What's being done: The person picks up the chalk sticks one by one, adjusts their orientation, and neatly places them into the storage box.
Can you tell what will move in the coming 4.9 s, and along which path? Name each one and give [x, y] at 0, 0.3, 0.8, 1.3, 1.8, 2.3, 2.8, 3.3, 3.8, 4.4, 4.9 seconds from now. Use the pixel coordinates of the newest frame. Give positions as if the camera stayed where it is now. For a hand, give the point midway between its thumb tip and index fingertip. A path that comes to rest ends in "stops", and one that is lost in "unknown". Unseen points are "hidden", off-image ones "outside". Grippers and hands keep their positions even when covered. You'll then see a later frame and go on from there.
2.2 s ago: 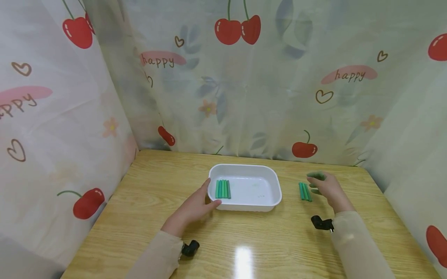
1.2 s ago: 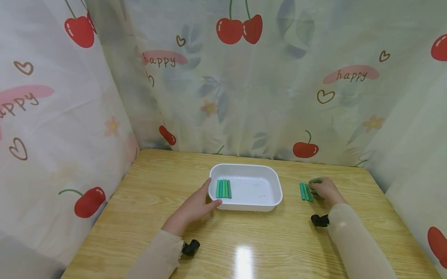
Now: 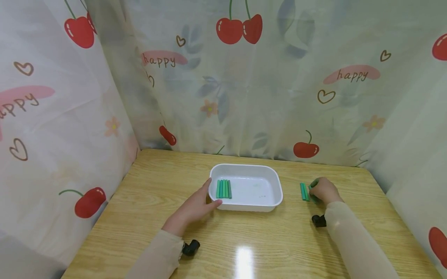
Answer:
dark green chalk stick: [312, 192] [313, 194] [314, 193] [311, 187] [305, 179] [293, 172] [274, 170] [257, 172] [248, 177] [240, 184] [237, 189]
right hand: [309, 189] [310, 189] [309, 184] [305, 179] [299, 171] [288, 164] [270, 163] [255, 165] [246, 170] [239, 179] [237, 183]

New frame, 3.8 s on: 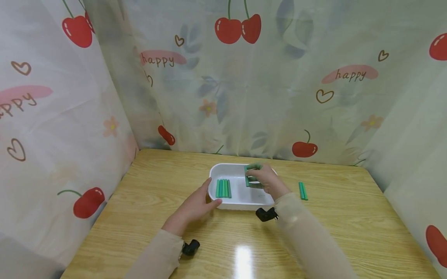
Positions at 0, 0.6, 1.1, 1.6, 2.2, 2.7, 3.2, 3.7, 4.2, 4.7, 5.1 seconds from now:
dark green chalk stick: [247, 177] [239, 184] [237, 188] [232, 189] stops
right hand: [245, 170] [238, 178] [236, 182] [236, 182] [239, 181] [247, 181] [256, 181] [268, 182] [282, 182] [292, 181] [298, 182]

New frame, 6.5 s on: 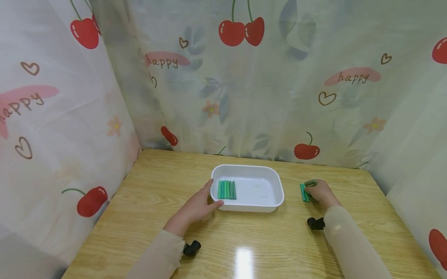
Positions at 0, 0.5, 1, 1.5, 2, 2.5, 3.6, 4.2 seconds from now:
bright green chalk stick: [307, 194] [307, 194] [309, 196] [309, 196] [309, 191] [305, 186] [277, 176] [262, 175]
right hand: [303, 184] [305, 187] [305, 189] [304, 188] [303, 184] [299, 179] [274, 169] [259, 169]

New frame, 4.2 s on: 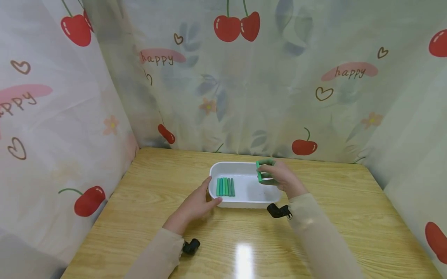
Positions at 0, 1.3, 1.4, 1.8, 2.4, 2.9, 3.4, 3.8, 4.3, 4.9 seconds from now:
bright green chalk stick: [259, 172] [240, 183] [240, 184] [239, 185] stops
right hand: [257, 166] [239, 178] [239, 179] [238, 181] [238, 180] [240, 177] [247, 176] [254, 174] [266, 173] [280, 173]

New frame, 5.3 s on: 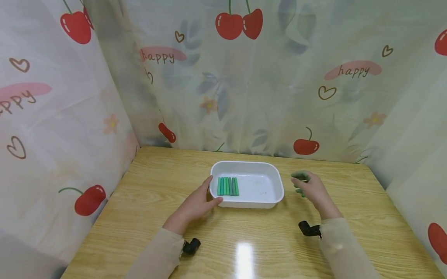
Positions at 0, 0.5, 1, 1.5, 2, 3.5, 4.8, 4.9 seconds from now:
teal green chalk stick: [303, 194] [303, 194] [303, 194] [302, 188] [302, 188] [294, 183] [261, 178] [258, 178]
right hand: [289, 174] [297, 175] [300, 176] [299, 179] [297, 182] [289, 177] [258, 172] [256, 173]

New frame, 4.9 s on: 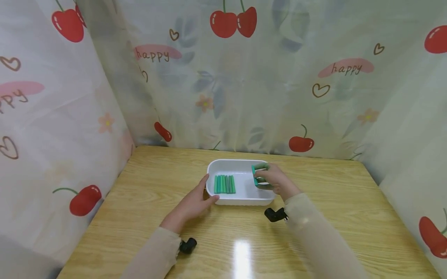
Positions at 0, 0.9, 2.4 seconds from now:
teal green chalk stick: [254, 175] [240, 182] [237, 184]
right hand: [252, 171] [239, 178] [241, 177]

